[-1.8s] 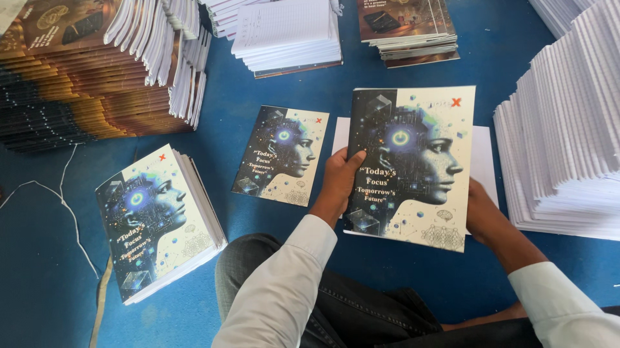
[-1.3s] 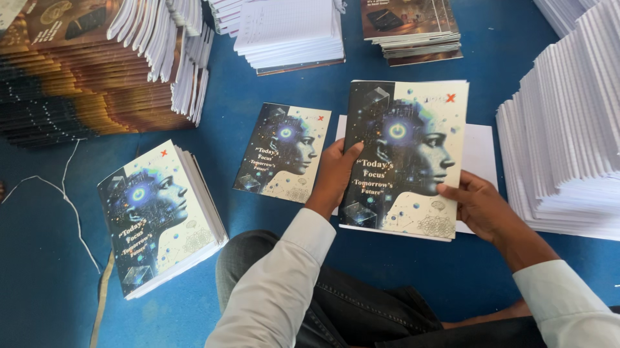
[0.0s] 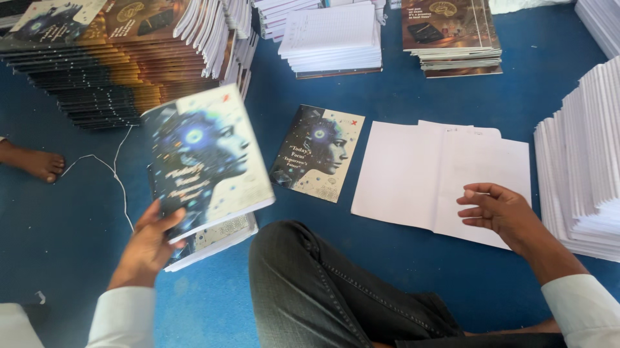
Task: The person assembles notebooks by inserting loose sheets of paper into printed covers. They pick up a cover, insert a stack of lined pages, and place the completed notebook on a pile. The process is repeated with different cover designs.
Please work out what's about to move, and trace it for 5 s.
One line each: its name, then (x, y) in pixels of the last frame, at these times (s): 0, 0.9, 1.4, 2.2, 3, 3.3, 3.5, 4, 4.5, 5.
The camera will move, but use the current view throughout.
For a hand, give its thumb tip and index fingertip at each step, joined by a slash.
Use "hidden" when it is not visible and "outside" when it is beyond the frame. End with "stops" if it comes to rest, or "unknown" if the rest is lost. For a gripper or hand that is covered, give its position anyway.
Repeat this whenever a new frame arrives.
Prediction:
notebook with blue face cover: (206, 159) (195, 200) stops
bundle of lined pages: hidden hidden hidden hidden outside (599, 113) (563, 105) (502, 149) (498, 166) (502, 168)
folded white index sheet: (436, 179) (436, 179) (436, 179) (436, 179) (436, 179) (436, 179) (436, 179) (436, 179) (412, 173) (427, 169)
left hand: (184, 212)/(181, 195) (173, 240)/(156, 242) (295, 169)/(284, 159) (392, 188)/(388, 179) (591, 110)/outside (558, 148)/(556, 135) (504, 147)/(494, 127) (415, 165)/(406, 180) (363, 195)/(349, 183) (366, 183)/(360, 187)
right hand: (468, 193)/(466, 191) (454, 208)/(455, 202) (489, 184)/(486, 179) outside (571, 163)/(601, 145) (613, 147)/outside (605, 141)/outside (536, 186)/(539, 176) (528, 197)/(535, 183) (531, 199)/(540, 185)

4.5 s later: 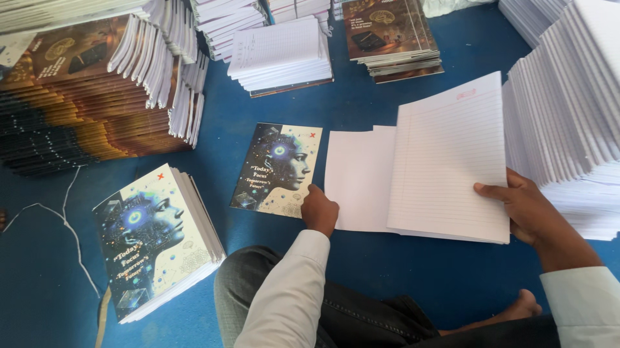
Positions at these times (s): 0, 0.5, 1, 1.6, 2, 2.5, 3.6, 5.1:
bundle of lined pages: (449, 161) (453, 163) (455, 164) (452, 167) (468, 159) (474, 168) hidden hidden
folded white index sheet: (366, 181) (375, 176) (383, 174) (394, 155) (422, 165) (408, 168) (408, 163) (409, 175)
left hand: (332, 203)/(317, 193) (333, 191)/(327, 196) (339, 173)/(333, 176) (367, 167)/(370, 173) (386, 181)/(393, 170) (360, 163)/(358, 160) (358, 161)/(372, 161) (374, 178)/(379, 172)
right hand: (478, 188)/(484, 174) (482, 189)/(489, 174) (483, 189)/(491, 175) (474, 191)/(485, 177) (463, 192)/(462, 179) (453, 198)/(446, 180) (448, 202)/(436, 191) (440, 201)/(438, 189)

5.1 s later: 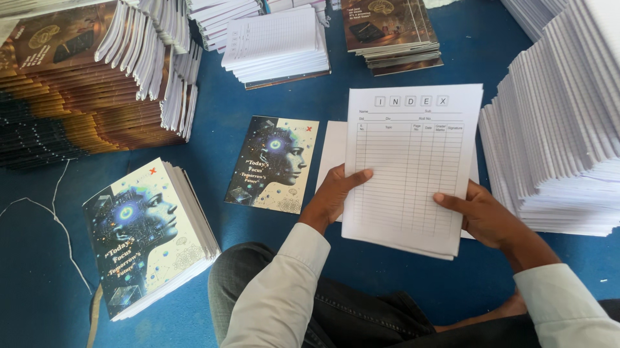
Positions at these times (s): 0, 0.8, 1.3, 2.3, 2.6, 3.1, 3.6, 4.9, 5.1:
blue face printed cover: (272, 163) (271, 162) (265, 148) (308, 94) (387, 112) (389, 143) (397, 150) (411, 161) (413, 162)
folded white index sheet: (410, 169) (414, 172) (414, 174) (430, 159) (439, 155) (466, 153) (471, 148) hidden hidden
left hand: (370, 172)/(375, 166) (307, 193)/(283, 171) (272, 150)/(267, 157) (264, 125)/(253, 106) (360, 178)/(354, 153) (390, 179)/(385, 153) (338, 144)/(332, 140) (322, 161)/(333, 150) (322, 162)/(334, 151)
right hand: (437, 196)/(434, 184) (440, 193)/(440, 183) (440, 194)/(440, 182) (445, 184)/(445, 172) (439, 178)/(438, 160) (432, 187)/(424, 173) (435, 188)/(426, 174) (439, 204)/(431, 196) (441, 204)/(431, 199)

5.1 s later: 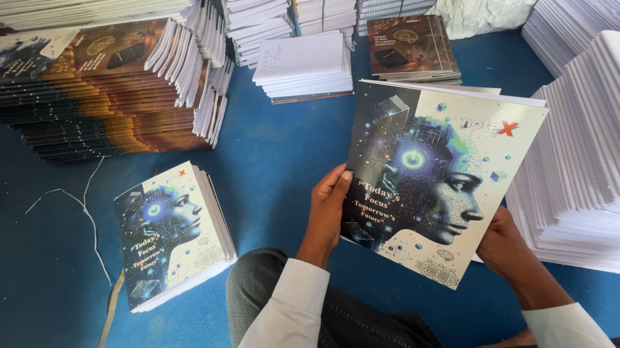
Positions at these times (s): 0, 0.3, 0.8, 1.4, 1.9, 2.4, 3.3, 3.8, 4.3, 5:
blue face printed cover: (437, 178) (435, 180) (429, 184) (401, 164) (403, 174) (401, 187) (404, 185) (412, 193) (411, 195) (407, 185)
left hand: (348, 172)/(358, 162) (351, 172)/(362, 165) (369, 186)/(374, 183) (352, 179)/(357, 173) (353, 184)/(359, 175) (350, 195)/(356, 181) (358, 192)/(363, 184) (364, 192)/(372, 192) (369, 200)/(375, 196) (363, 195)/(367, 187)
right hand: (460, 222)/(450, 216) (460, 223)/(450, 214) (461, 219)/(453, 211) (464, 200)/(461, 176) (465, 206)/(461, 187) (457, 216)/(453, 195) (464, 201)/(468, 172) (451, 207)/(455, 184) (473, 186)/(454, 195) (465, 190)/(468, 171)

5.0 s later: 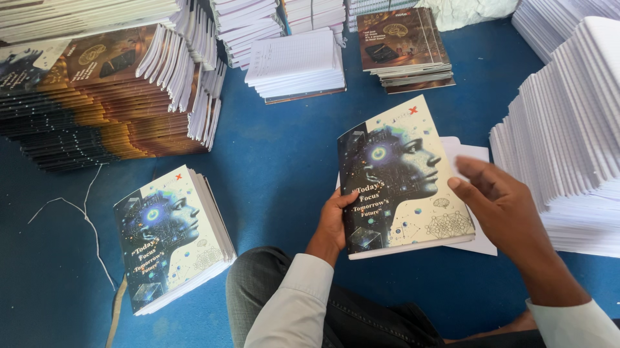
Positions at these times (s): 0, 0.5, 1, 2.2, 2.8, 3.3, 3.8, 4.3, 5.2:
blue face printed cover: (400, 181) (388, 184) (396, 174) (396, 186) (400, 183) (397, 184) (407, 177) (401, 170) (161, 210)
left hand: (357, 192)/(362, 184) (361, 196)/(365, 188) (357, 190)/(358, 178) (341, 162)/(327, 133) (358, 134)/(358, 121) (391, 124)/(396, 114) (352, 149)/(318, 128) (364, 200)/(365, 189) (136, 247)/(138, 237)
right hand: (455, 184)/(459, 165) (456, 172)/(448, 148) (446, 198)/(462, 164) (442, 217)/(433, 206) (441, 214)/(433, 203) (438, 214)/(430, 204) (445, 208)/(440, 196) (441, 199)/(434, 190) (433, 209)/(431, 214)

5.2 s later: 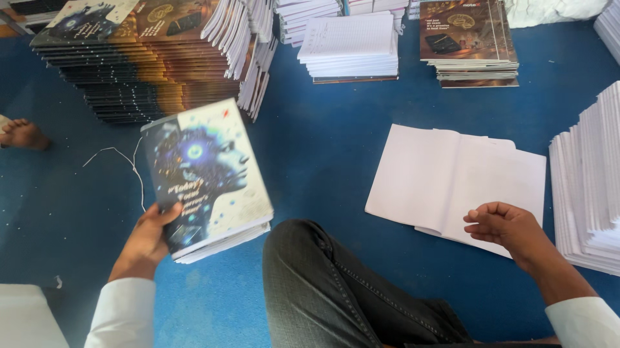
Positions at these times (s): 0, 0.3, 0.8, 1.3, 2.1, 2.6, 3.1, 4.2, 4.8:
blue face printed cover: (206, 174) (205, 200) (208, 195) (212, 189) (212, 189) hidden hidden hidden hidden
left hand: (180, 205)/(182, 196) (176, 223)/(178, 217) (184, 215)/(181, 216) (248, 174)/(237, 163) (409, 200)/(404, 191) (407, 207)/(401, 199) (402, 206)/(396, 198) (461, 221)/(462, 212) outside
right hand: (478, 210)/(474, 215) (475, 219)/(473, 222) (472, 218)/(470, 220) (491, 212)/(489, 203) outside outside outside outside outside

